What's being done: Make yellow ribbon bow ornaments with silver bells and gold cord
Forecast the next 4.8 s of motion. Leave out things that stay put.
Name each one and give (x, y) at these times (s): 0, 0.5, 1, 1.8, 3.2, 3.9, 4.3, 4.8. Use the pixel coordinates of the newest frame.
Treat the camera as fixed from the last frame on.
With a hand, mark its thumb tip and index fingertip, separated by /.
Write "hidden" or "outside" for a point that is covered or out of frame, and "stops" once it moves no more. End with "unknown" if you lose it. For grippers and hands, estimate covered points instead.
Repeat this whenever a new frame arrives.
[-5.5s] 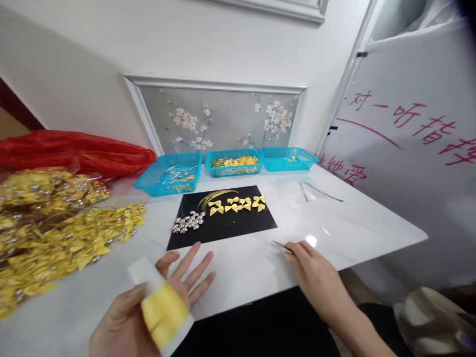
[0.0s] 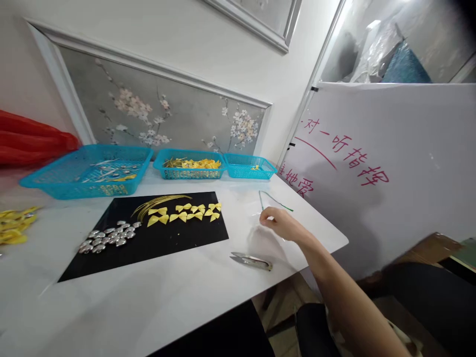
right hand: (256, 220)/(255, 215) (226, 182)/(226, 177) (95, 342)/outside (78, 352)/outside (99, 334)/(95, 350) (59, 354)/outside (80, 348)/outside outside

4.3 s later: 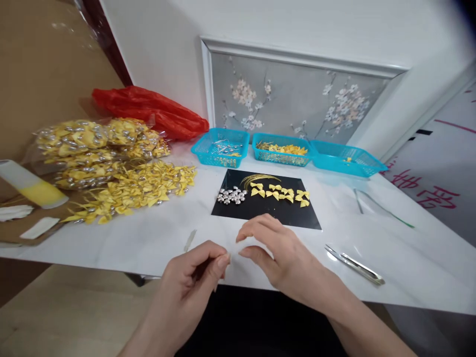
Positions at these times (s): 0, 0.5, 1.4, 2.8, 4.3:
left hand: (227, 256)/(225, 276) (219, 252)/(212, 280) (218, 260)/(209, 297) (211, 277)/(218, 292) (232, 247)/(228, 261)
right hand: (248, 242)/(242, 246) (224, 262)/(220, 261) (230, 265)/(222, 282) (235, 263)/(222, 282) (340, 205)/(334, 199)

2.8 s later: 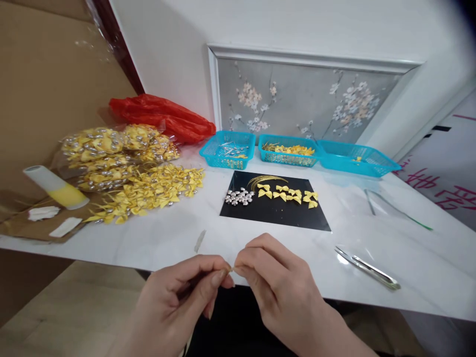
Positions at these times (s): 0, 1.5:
left hand: (223, 274)/(229, 289) (242, 246)/(238, 259)
right hand: (246, 261)/(234, 279) (350, 205)/(343, 199)

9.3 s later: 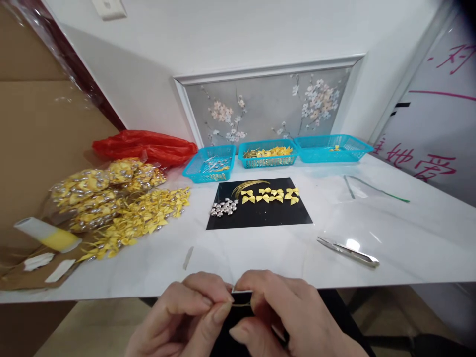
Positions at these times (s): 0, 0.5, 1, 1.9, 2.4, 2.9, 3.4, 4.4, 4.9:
length of thin yellow thread: (239, 304) (234, 295) (236, 294) (223, 296) (232, 299) (230, 295) (231, 293) (232, 296) (235, 299)
right hand: (235, 316)/(235, 308) (252, 293)/(250, 320) (247, 296)/(242, 318) (235, 299)/(226, 320) (236, 306)/(238, 326) (231, 307)/(237, 320) (234, 306)/(237, 316) (232, 304)/(238, 320) (236, 301)/(245, 324)

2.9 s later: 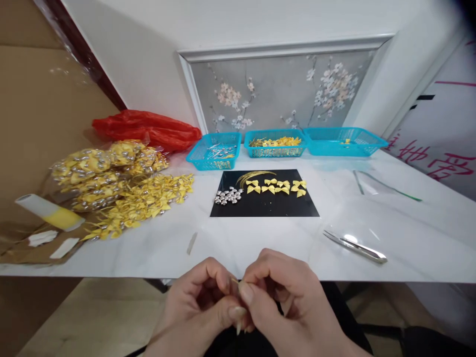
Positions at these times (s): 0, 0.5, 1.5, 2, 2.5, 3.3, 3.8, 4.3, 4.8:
length of thin yellow thread: (237, 282) (238, 279) (238, 282) (242, 286) (241, 286) (240, 287) (239, 286) (242, 290) (242, 290)
left hand: (249, 304)/(231, 302) (250, 302)/(233, 302) (261, 318)/(236, 311) (258, 312)/(236, 309) (255, 317)/(233, 312) (253, 315)/(234, 313) (257, 316)/(234, 313) (249, 319)/(232, 309) (250, 323)/(233, 313)
right hand: (239, 294)/(245, 307) (242, 293)/(245, 303) (240, 291)/(245, 307) (244, 288)/(252, 311) (243, 295)/(245, 309) (239, 296)/(247, 308) (236, 295)/(247, 309) (246, 295)/(252, 319) (250, 295)/(251, 318)

